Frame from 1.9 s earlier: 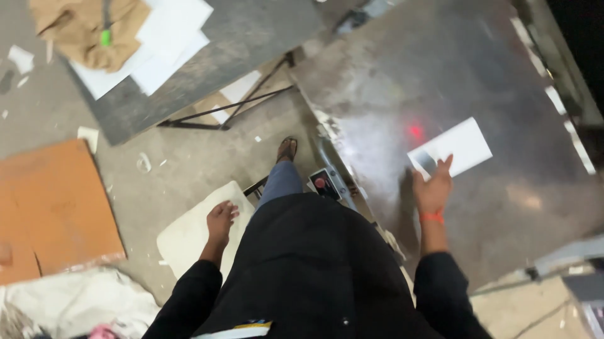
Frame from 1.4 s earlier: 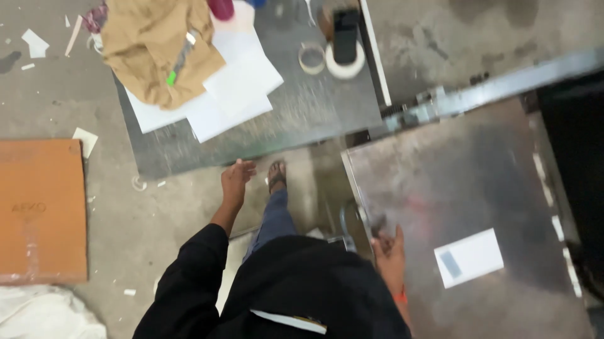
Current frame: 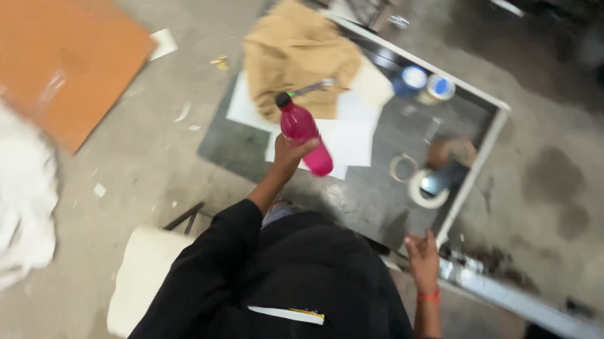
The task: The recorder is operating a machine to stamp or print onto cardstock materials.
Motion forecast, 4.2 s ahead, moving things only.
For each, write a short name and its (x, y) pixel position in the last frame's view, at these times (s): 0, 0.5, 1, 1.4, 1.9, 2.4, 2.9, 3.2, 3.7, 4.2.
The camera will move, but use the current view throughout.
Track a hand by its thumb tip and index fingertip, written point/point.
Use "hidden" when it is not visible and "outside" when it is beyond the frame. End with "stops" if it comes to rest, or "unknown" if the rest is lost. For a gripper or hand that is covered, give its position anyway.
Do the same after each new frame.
pink plastic bottle: (305, 137) (235, 254) (252, 233) (246, 235) (239, 224) (254, 262) (258, 253) (263, 249) (263, 249) (255, 239)
large tan cloth: (297, 57) (297, 57) (297, 57) (297, 57) (297, 57) (316, 164) (319, 167) (330, 167) (321, 183) (321, 183)
left hand: (317, 143)/(312, 131) (252, 258)/(232, 238) (262, 244)/(246, 232) (255, 245)/(238, 235) (252, 231)/(239, 225) (259, 275)/(252, 238) (262, 276)/(244, 226) (260, 276)/(236, 222) (188, 215)/(210, 207) (224, 180)/(227, 174)
right hand: (408, 240)/(426, 228) (340, 220)/(335, 201) (284, 181)/(281, 176) (278, 180)/(275, 181) (263, 161)/(259, 156) (324, 149)/(326, 144) (326, 157)/(324, 149) (331, 144)/(339, 150) (270, 279)/(271, 222) (243, 234)/(260, 209)

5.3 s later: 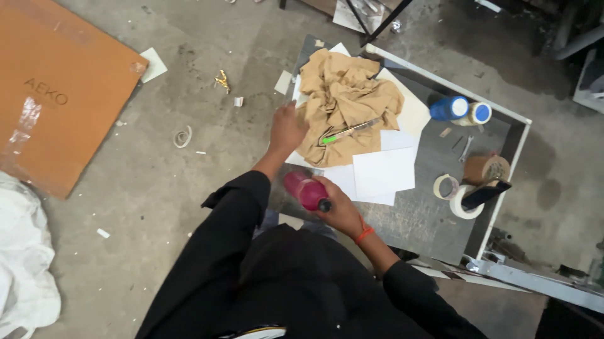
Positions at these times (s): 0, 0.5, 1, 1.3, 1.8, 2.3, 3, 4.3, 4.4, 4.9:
pink plastic bottle: (308, 192) (233, 153) stops
large tan cloth: (347, 99) (330, 94) (300, 92) (328, 67) (366, 100) (296, 94) (295, 119) (297, 100) (308, 99) (318, 90)
left hand: (307, 121)/(293, 99) (333, 102)/(331, 109) (289, 79)/(302, 75) (324, 106)/(339, 105) (330, 97)/(360, 117) (312, 107)/(315, 105) (338, 122)/(349, 130) (313, 125)/(319, 127) (319, 122)/(324, 130) (305, 91)/(316, 67)
right hand: (310, 211)/(316, 176) (349, 108)/(344, 99) (339, 92)/(324, 82) (334, 87)/(318, 76) (338, 114)/(335, 108) (329, 145)/(322, 123) (339, 138)/(334, 113) (345, 136)/(349, 104) (332, 126)/(329, 106) (311, 115)/(317, 90)

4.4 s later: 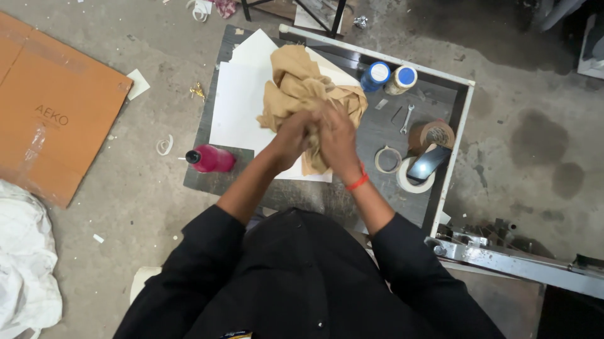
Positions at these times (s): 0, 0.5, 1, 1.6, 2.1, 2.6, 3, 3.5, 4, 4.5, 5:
pink plastic bottle: (211, 159) (211, 159) (211, 159) (202, 174) (241, 164) (248, 140) (274, 46) (377, 79) stops
large tan cloth: (295, 92) (306, 84) (318, 80) stops
small tan cloth: (347, 108) (347, 108) (330, 119) (320, 142) outside outside outside hidden hidden hidden hidden
green utility knife: (271, 150) (271, 150) (271, 150) (271, 150) (271, 150) (284, 94) (336, 171) (331, 166) (379, 192) stops
left hand: (311, 114)/(318, 122) (290, 85)/(297, 59) (290, 122)/(286, 117) (233, 176)/(190, 154) (261, 172)/(239, 152) (267, 143)/(242, 128) (295, 55)/(281, 37) (283, 163)/(294, 162) (436, 271)/(459, 301) outside outside
right hand: (316, 116)/(312, 96) (299, 108)/(302, 83) (324, 170)/(340, 124) (343, 130)/(348, 124) (300, 73)/(302, 70) (298, 114)/(298, 112) (340, 178)/(336, 167) (347, 182)/(345, 166) (389, 314)/(400, 293) outside outside

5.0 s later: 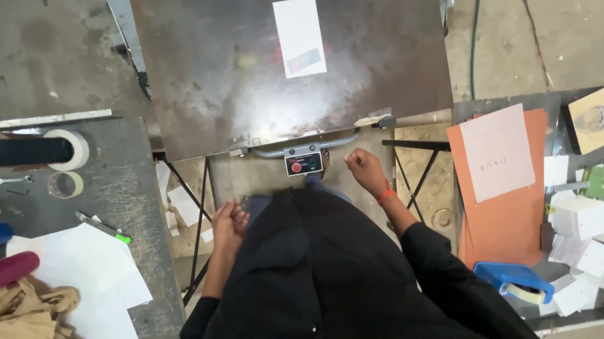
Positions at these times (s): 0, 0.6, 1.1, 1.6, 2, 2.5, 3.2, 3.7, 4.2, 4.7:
metal stamping die plate: (304, 61) (304, 61) (323, 85) (323, 89) (322, 86) (362, 82) (368, 119) (496, 162) (550, 139) (439, 82)
left hand: (230, 201)/(233, 203) (263, 85)/(266, 86) (258, 85)/(252, 85) (259, 87)/(252, 86) (260, 87)/(252, 87) (261, 86)/(254, 87) (267, 80)/(265, 80) (262, 92)/(263, 95) (290, 188)/(290, 189) (289, 84)/(286, 84)
right hand: (346, 158)/(352, 161) (328, 100)/(333, 108) (301, 60)/(321, 32) (293, 57)/(315, 24) (291, 52)/(318, 22) outside/(294, 2) (408, 56)/(362, 55) (543, 139)/(507, 128) (601, 121)/(568, 114) (467, 68)/(453, 50)

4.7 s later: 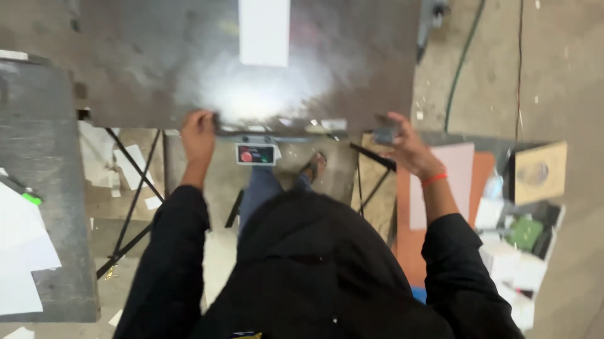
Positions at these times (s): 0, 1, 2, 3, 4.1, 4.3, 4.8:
metal stamping die plate: (385, 131) hidden (238, 26) stops
white rectangular card: (264, 30) (264, 34) (241, 28) stops
left hand: (209, 115)/(206, 114) (206, 84)/(198, 89) (215, 84)/(205, 87) (246, 176)/(246, 178) (133, 238)/(134, 239) (118, 228)/(124, 223) (51, 223)/(65, 219)
right hand: (391, 141)/(388, 113) (254, 48)/outside (255, 125)/(259, 100) (426, 304)/(413, 291) (271, 141)/(272, 146) (230, 122)/(234, 123) (157, 102)/(167, 105)

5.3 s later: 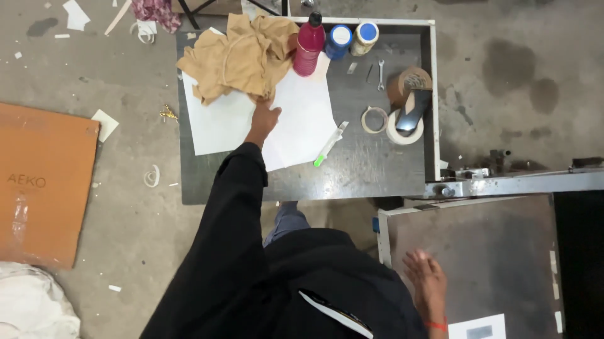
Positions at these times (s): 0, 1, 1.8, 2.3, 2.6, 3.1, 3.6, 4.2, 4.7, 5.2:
large tan cloth: (231, 64) outside (214, 12) outside stops
small tan cloth: (278, 36) (262, 22) (310, 86) (328, 77) (327, 88) (350, 94) (351, 104) (290, 67) (295, 70) (295, 70)
left hand: (280, 108)/(273, 100) (66, 1)/(109, 1) (202, 25)/(203, 15) (336, 64)/(327, 59) (324, 51)/(335, 67) (358, 79)/(363, 78) (357, 76)/(368, 91) (309, 57)/(280, 22) (448, 260)/(459, 260) (404, 229)/(396, 224)
right hand: (423, 256)/(417, 251) (280, 56)/(279, 23) (333, 72)/(335, 62) (339, 82)/(335, 70) (366, 79)/(340, 71) (350, 97)/(358, 88) (362, 129)/(361, 120) (439, 262)/(433, 267) (461, 233)/(451, 213) (442, 307)/(435, 301)

